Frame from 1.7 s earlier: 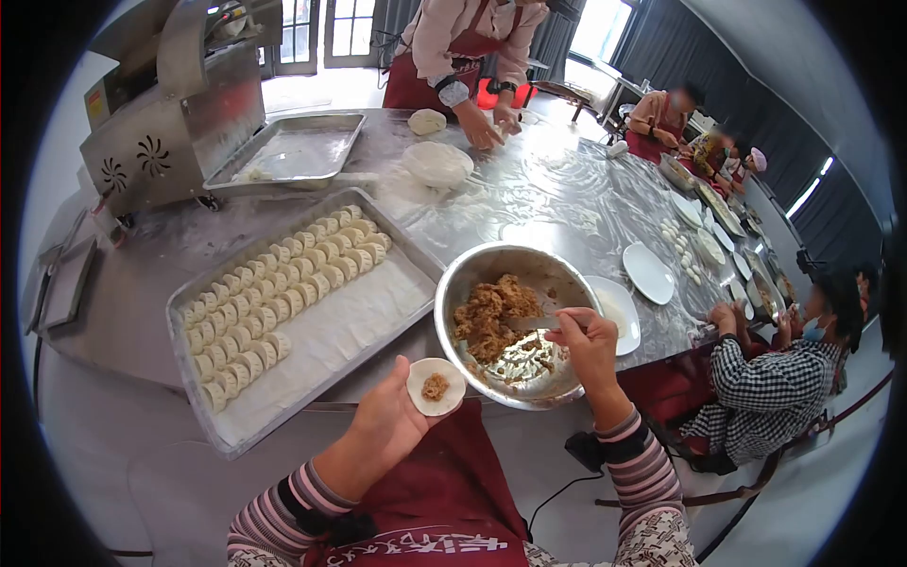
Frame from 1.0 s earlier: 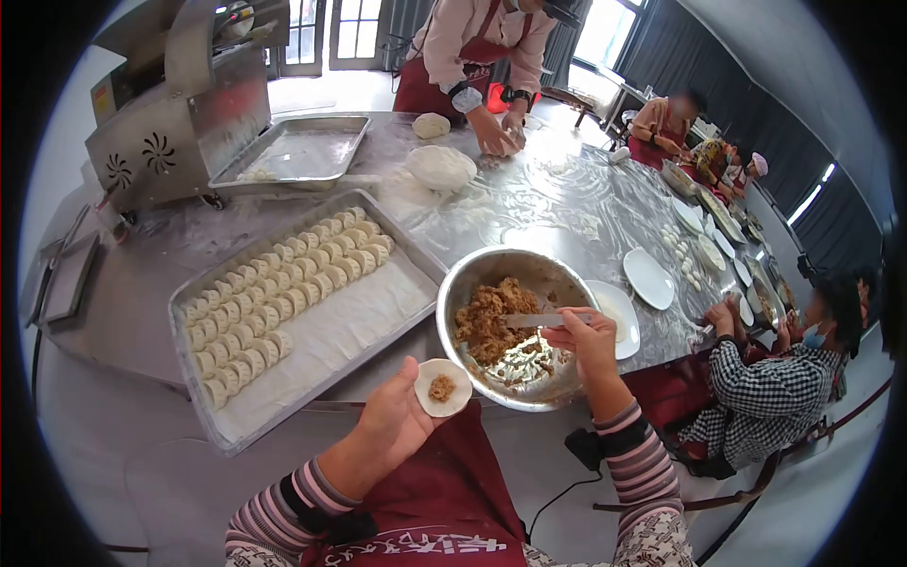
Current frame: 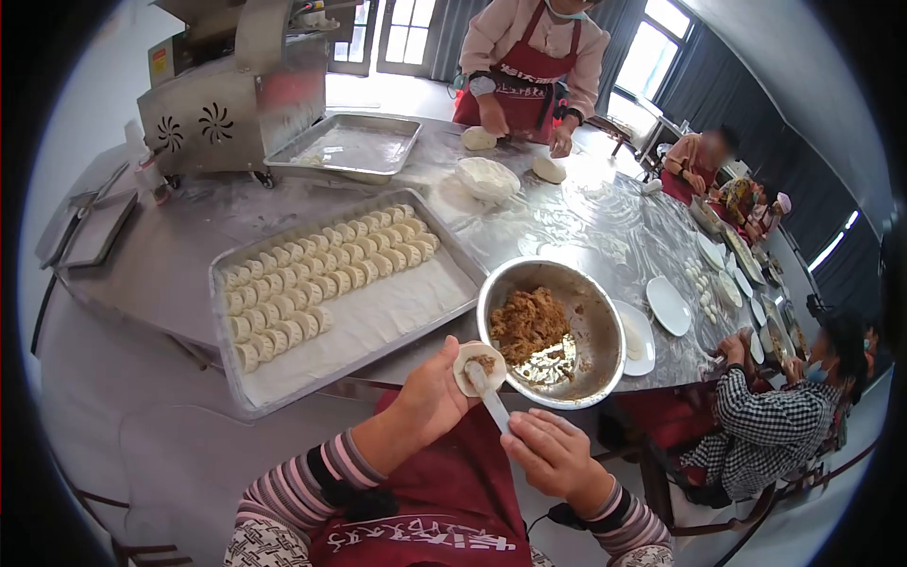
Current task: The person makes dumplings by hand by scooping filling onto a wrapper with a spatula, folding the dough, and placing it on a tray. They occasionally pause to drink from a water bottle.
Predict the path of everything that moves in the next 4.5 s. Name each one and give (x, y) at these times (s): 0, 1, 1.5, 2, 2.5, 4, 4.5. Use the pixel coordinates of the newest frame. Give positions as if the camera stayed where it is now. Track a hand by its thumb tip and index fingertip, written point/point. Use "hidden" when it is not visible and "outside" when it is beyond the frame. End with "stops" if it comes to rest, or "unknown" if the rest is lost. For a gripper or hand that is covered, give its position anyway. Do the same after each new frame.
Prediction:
round dumpling wrapper with filling: (479, 370) (458, 403) (455, 387) (455, 398) (441, 437) stops
flat metal filling spatula: (492, 401) (521, 394) (567, 343) (558, 346) (550, 348) stops
left hand: (450, 336)/(489, 345) (429, 360)/(478, 381) (427, 348)/(471, 366) (426, 359)/(471, 374) (457, 451)/(462, 417) (450, 449)/(454, 421) (451, 444)/(448, 414)
right hand: (516, 448)/(512, 437) (571, 385)/(560, 383) (609, 345)/(601, 343) (541, 376)/(545, 339) (456, 437)/(464, 421) (465, 441)/(470, 432) (467, 442)/(474, 432)

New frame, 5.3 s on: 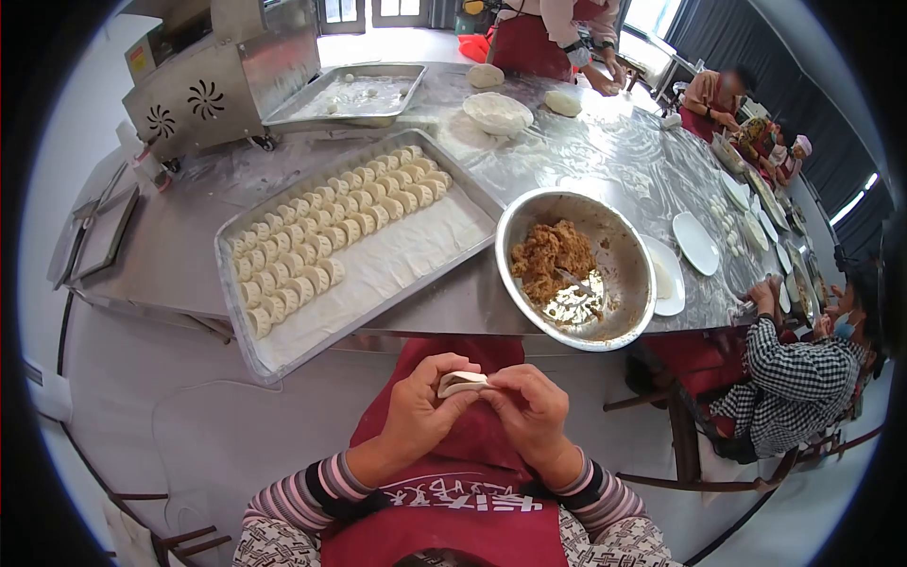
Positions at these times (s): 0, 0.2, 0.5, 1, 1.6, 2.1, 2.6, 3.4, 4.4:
round dumpling wrapper with filling: (462, 383) (461, 385) (473, 387) (471, 383) (466, 379) (471, 380) (469, 387) (466, 381) (438, 388)
left hand: (471, 395)/(467, 358) (472, 396)/(471, 364) (472, 396)/(482, 369) (471, 393)/(473, 361) (467, 390)/(469, 353) (473, 399)/(480, 356) (469, 397)/(477, 352) (467, 394)/(462, 349) (466, 391)/(469, 357)
right hand: (486, 391)/(495, 381) (486, 389)/(493, 379) (484, 391)/(496, 383) (484, 388)/(490, 381) (480, 385)/(488, 375) (484, 388)/(491, 380) (474, 392)/(478, 387) (468, 394)/(468, 383) (437, 399)/(434, 375)

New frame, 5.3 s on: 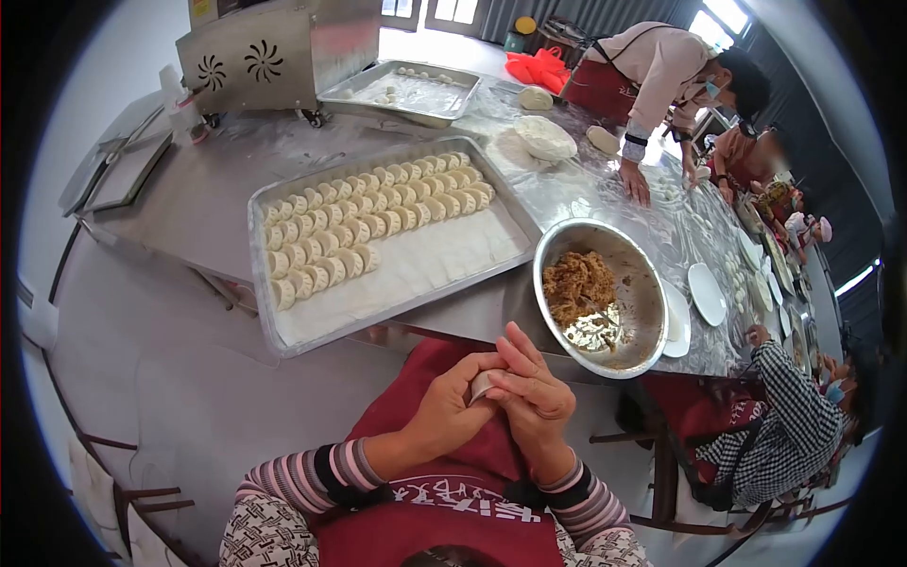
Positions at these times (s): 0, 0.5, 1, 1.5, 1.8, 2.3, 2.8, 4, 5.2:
round dumpling wrapper with filling: (483, 386) (489, 376) (498, 382) (495, 389) (488, 394) (475, 403) (475, 402) (470, 392) (459, 379)
left hand: (503, 395)/(506, 361) (506, 389)/(508, 359) (483, 362)/(512, 355) (472, 352)/(519, 372) (472, 348)/(517, 382) (474, 338)/(519, 370) (474, 334)/(527, 369) (448, 340)/(504, 369) (423, 333)/(485, 352)
right hand: (482, 399)/(489, 373) (495, 386)/(505, 362) (501, 385)/(509, 362) (499, 391)/(504, 370) (493, 407)/(491, 386) (484, 413)/(479, 395) (484, 419)/(485, 399) (466, 411)/(461, 383) (463, 387)/(470, 349)

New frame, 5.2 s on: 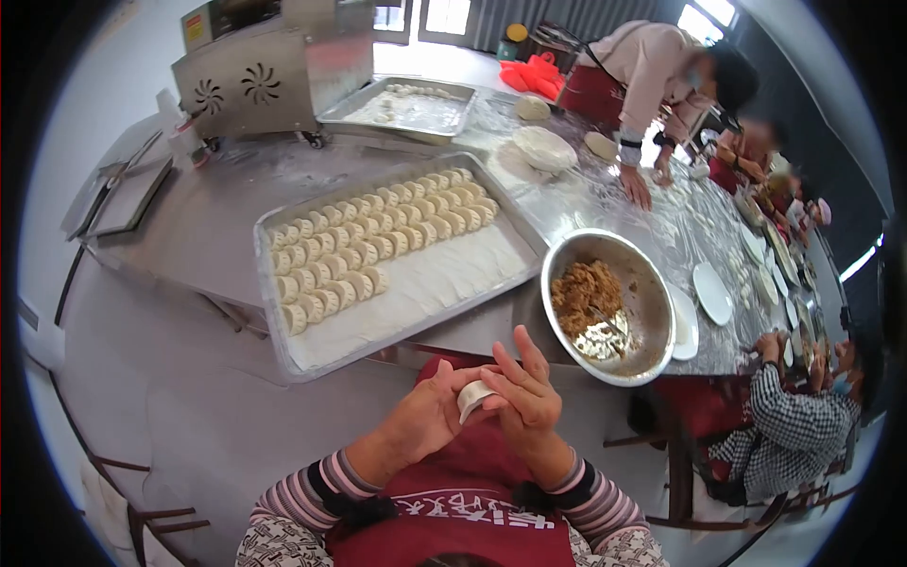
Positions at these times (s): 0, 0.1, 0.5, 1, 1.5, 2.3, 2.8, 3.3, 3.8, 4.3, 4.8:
round dumpling wrapper with filling: (475, 398) (457, 391) (397, 340) (391, 264) (393, 273) stops
plain round dumpling wrapper: hidden hidden hidden hidden hidden hidden (690, 324) (674, 306) (701, 325) (574, 413) (489, 376)
left hand: (438, 355)/(498, 370) (418, 351)/(477, 365) (357, 325)/(415, 336) (407, 381)/(437, 388) (407, 383)/(434, 388) (472, 410)/(485, 410) (531, 403)/(537, 402) (536, 401)/(540, 396) (558, 403)/(562, 388) (567, 407)/(572, 381) (480, 373)/(488, 367)
right hand: (479, 405)/(483, 368) (462, 389)/(467, 349) (404, 351)/(393, 321) (392, 267)/(402, 265) (392, 266)/(404, 267) (575, 421)/(579, 407) (676, 399)/(677, 394) (670, 321)/(676, 306) (703, 331)/(705, 329) (577, 403)/(579, 394) (632, 359)/(645, 333)

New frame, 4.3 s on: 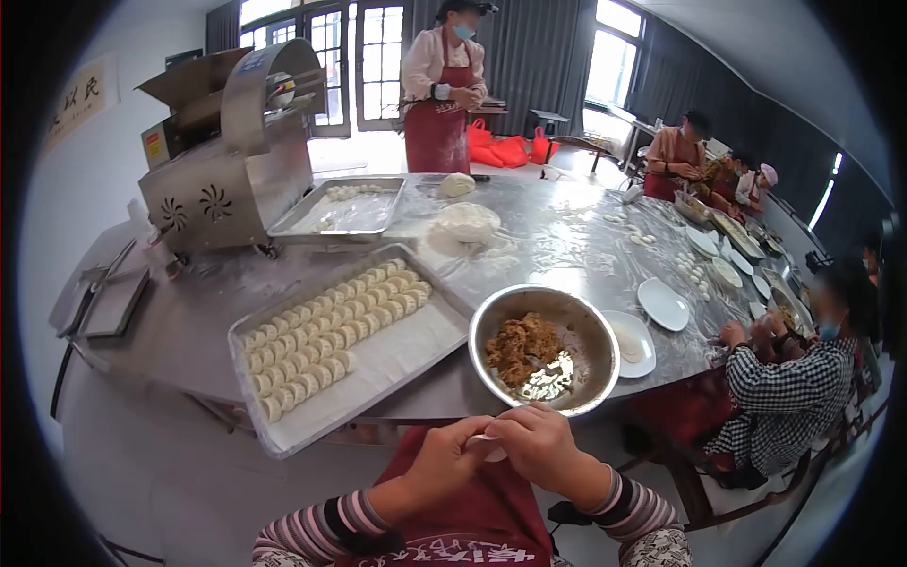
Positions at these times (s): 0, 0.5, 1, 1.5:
plain round dumpling wrapper: (486, 447) (421, 430) (444, 421) (458, 426)
left hand: (496, 445)/(497, 422) (419, 430)/(426, 424) (442, 426)/(447, 419) (451, 423)/(460, 418)
right hand: (499, 439)/(496, 431) (567, 392)/(574, 365) (535, 359)/(536, 356) (535, 366)/(534, 361)

